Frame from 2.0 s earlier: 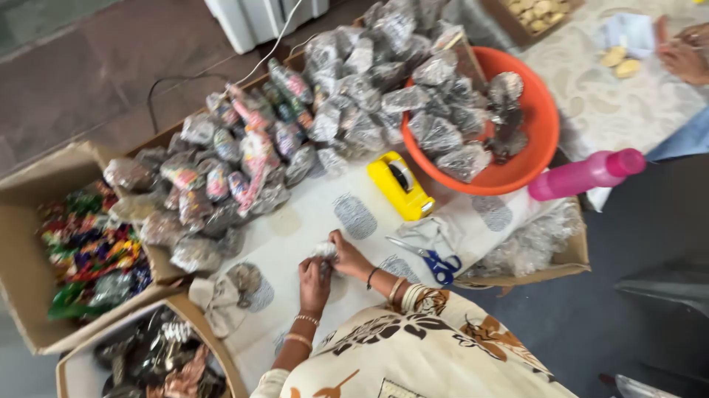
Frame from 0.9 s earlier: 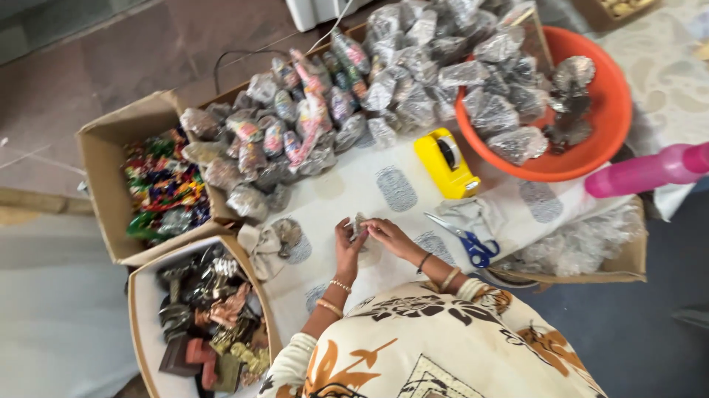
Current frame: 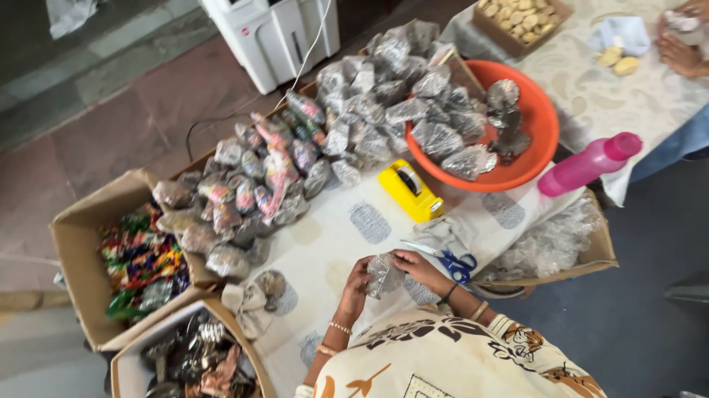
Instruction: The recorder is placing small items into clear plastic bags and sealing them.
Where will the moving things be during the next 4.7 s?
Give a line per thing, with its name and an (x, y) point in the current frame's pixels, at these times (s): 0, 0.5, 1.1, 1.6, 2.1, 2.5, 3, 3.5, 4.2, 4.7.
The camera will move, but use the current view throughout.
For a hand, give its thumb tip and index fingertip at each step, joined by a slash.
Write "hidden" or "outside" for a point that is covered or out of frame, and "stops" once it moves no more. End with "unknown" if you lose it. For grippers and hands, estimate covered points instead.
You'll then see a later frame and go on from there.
plastic-wrapped silver ornament: (382, 274) (440, 216) (518, 155) (489, 123) (453, 117) (454, 118) (472, 95) (462, 102) (448, 107) (456, 100)
left hand: (369, 276)/(375, 258) (355, 300)/(343, 281) (357, 306)/(342, 283) stops
right hand: (392, 261)/(384, 256) (452, 210)/(446, 208) (524, 167)/(519, 165) (496, 135)/(490, 131) (457, 122)/(459, 112) (447, 126)/(461, 111) (460, 109)/(466, 90) (466, 113)/(467, 96) (449, 121)/(460, 103) (510, 131)/(522, 122)

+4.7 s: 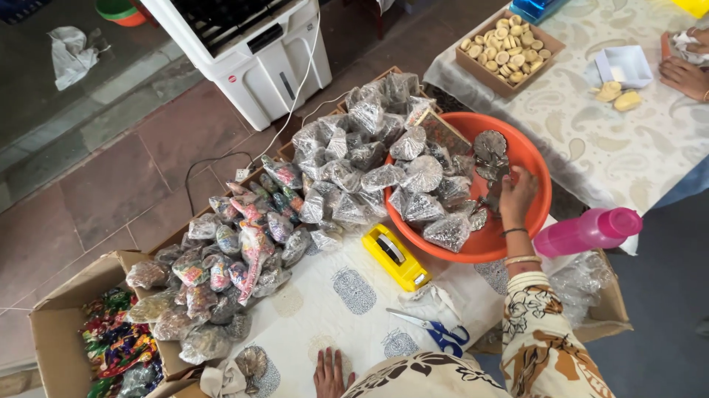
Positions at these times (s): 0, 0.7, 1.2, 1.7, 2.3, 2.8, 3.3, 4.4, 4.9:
silver fan-shaped ornament: (501, 182) (514, 204) (408, 320) (339, 317) (333, 314) (336, 313) (345, 332) stops
clear plastic bag: hidden hidden hidden hidden hidden (527, 293) (544, 307) (509, 314) (494, 306)
left hand: (354, 369)/(337, 346) (350, 366)/(335, 344) (398, 353)/(389, 317) (344, 324)/(339, 319) (333, 328)/(317, 314) (332, 325)/(328, 316) (425, 333)/(428, 326) (495, 307)/(497, 304) (466, 294)/(467, 294)
right hand: (503, 176)/(515, 167) (533, 203)/(535, 198) (417, 312)/(414, 304) (513, 295)/(507, 297) (475, 302)/(479, 299) (551, 300)/(545, 297) (570, 314)/(559, 304) (505, 329)/(528, 309) (541, 322)/(527, 311)

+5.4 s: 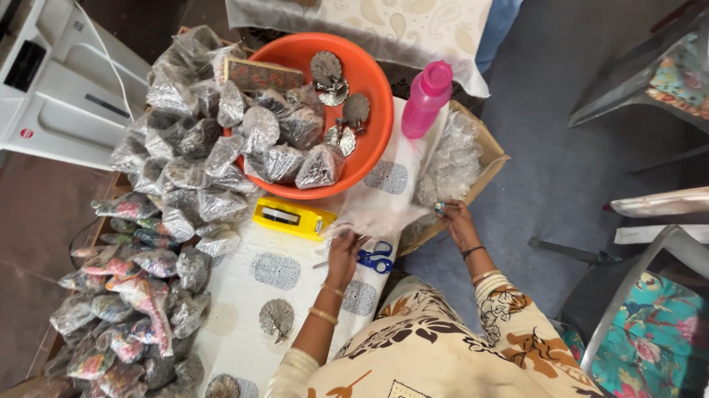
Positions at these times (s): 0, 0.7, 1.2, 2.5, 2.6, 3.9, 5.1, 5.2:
clear plastic bag: (379, 219) (315, 275) (288, 302) (288, 300) (292, 296) (285, 298) (306, 324) (308, 324)
left hand: (351, 231)/(355, 227) (291, 279)/(293, 270) (278, 309)/(280, 293) (290, 328)/(264, 312) (287, 322)/(272, 312) (306, 336)/(271, 320) (282, 325)/(281, 325) (278, 325)/(279, 325)
right hand: (443, 209)/(444, 199) (447, 184)/(451, 178) (301, 293)/(292, 284) (291, 276)/(300, 274) (293, 273)/(303, 273) (306, 270)/(304, 263) (295, 271)/(300, 276) (296, 270)/(300, 275)

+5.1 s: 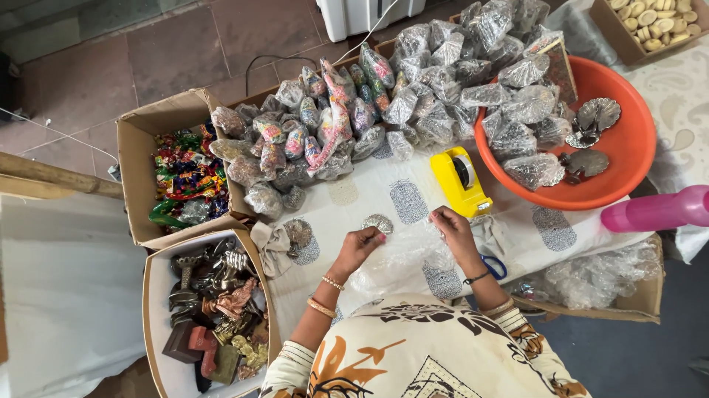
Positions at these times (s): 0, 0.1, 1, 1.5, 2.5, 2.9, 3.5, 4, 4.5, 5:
clear plastic bag: (401, 258) (401, 260) (398, 254) (403, 241) (411, 266) (406, 243) stops
left hand: (384, 240)/(381, 240) (382, 238)/(379, 239) (379, 221)/(380, 229) (374, 213)/(378, 225) (403, 252)/(404, 245) (397, 279)/(400, 269) (401, 230)/(391, 216) (397, 221)/(393, 214) (384, 227)/(392, 217) (402, 228)/(397, 210)
right hand: (433, 215)/(430, 222) (433, 216)/(429, 222) (423, 234)/(418, 231) (433, 212)/(431, 209) (404, 278)/(393, 270) (409, 218)/(405, 213) (421, 227)/(415, 219) (435, 223)/(429, 211) (410, 242)/(411, 215) (403, 242)/(411, 210)

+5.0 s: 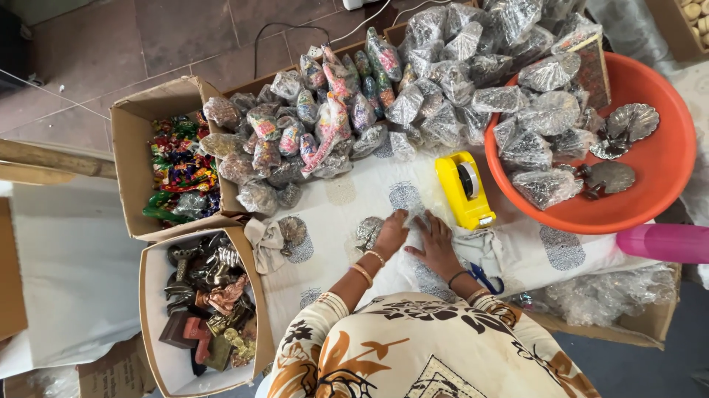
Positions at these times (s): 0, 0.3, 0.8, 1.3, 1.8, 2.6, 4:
clear plastic bag: (413, 245) (411, 241) (408, 237) (406, 240) (411, 247) (420, 250) (384, 245)
left hand: (407, 230)/(404, 210) (401, 221)/(399, 213) (383, 214)/(387, 208) (401, 234)/(403, 224) (382, 286)/(385, 275) (412, 287)/(416, 251) (375, 258)/(377, 250)
right hand: (405, 247)/(417, 216) (405, 247)/(416, 214) (405, 246)/(414, 213) (408, 245)/(412, 215) (434, 216)/(424, 202) (440, 254)/(446, 244) (387, 218)/(387, 213)

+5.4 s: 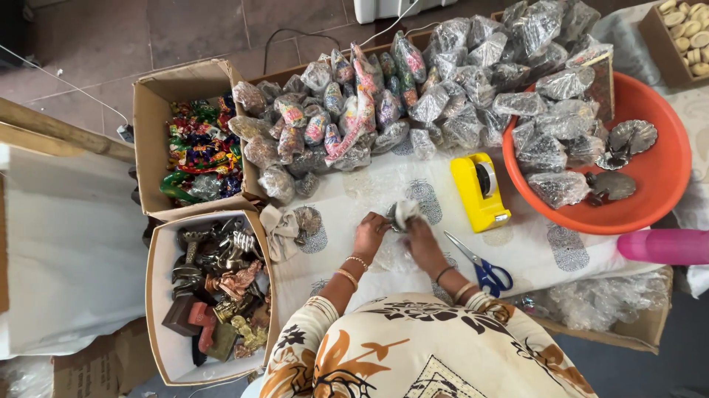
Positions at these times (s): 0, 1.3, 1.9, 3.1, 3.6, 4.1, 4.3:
silver fan-shaped ornament: (399, 217) (401, 219) (403, 215) (402, 214) (403, 208) (393, 199) (395, 201)
white wiping cloth: (407, 211) (407, 199) (402, 222) (449, 208) (425, 213) (465, 208) (465, 208)
left hand: (390, 225)/(387, 222) (391, 228)/(387, 224) (391, 228)/(389, 223) (392, 229)/(387, 219) (387, 219)/(384, 214) (381, 211)/(384, 209) (382, 212)/(386, 202)
right hand: (402, 240)/(405, 223) (418, 221)/(414, 210) (414, 242)/(407, 236) (449, 223)/(453, 215) (421, 224)/(425, 211) (429, 221)/(428, 214) (403, 214)/(401, 211)

